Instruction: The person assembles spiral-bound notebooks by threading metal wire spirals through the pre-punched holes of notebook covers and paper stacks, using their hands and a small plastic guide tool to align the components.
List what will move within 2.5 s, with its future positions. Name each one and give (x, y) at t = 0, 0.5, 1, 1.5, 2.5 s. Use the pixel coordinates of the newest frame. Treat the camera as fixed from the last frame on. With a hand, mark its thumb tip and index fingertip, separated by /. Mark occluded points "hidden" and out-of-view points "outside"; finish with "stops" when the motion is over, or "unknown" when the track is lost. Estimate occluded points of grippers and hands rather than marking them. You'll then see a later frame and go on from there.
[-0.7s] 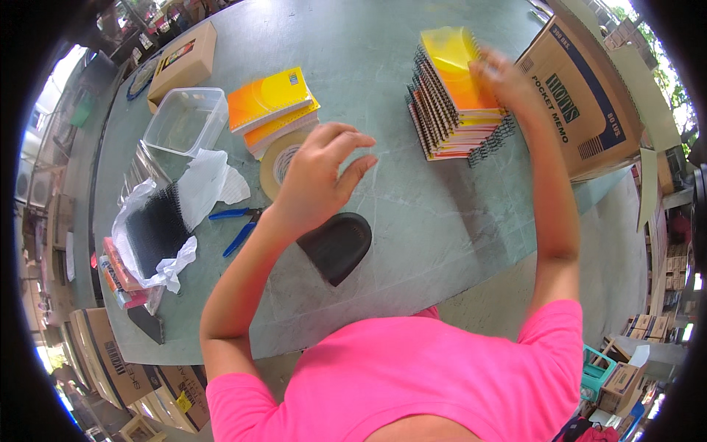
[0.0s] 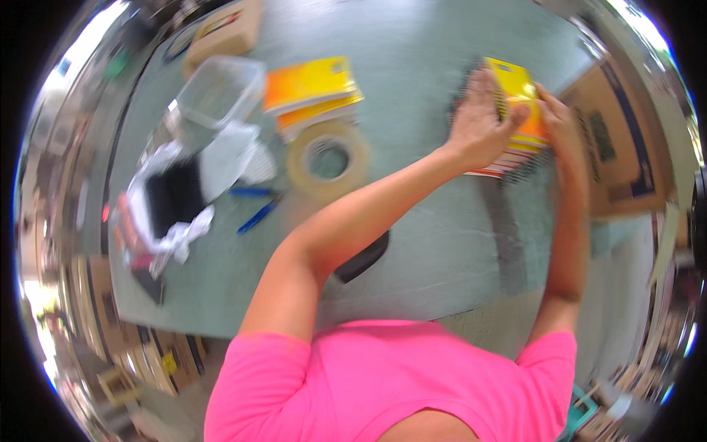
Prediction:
yellow-orange unbound notebook: (309, 83) (309, 83) (309, 84) (341, 139) (334, 146)
black wire spiral: hidden hidden (184, 173) (231, 157) (270, 169)
left hand: (527, 114)/(483, 71) (203, 169)/(186, 180) (193, 169)/(185, 178) (236, 156)/(238, 149) (274, 165)/(285, 166)
right hand: (539, 102)/(533, 85) (342, 89)/(327, 76) (316, 94)/(302, 87) (321, 140)/(317, 132) (306, 147)/(305, 142)

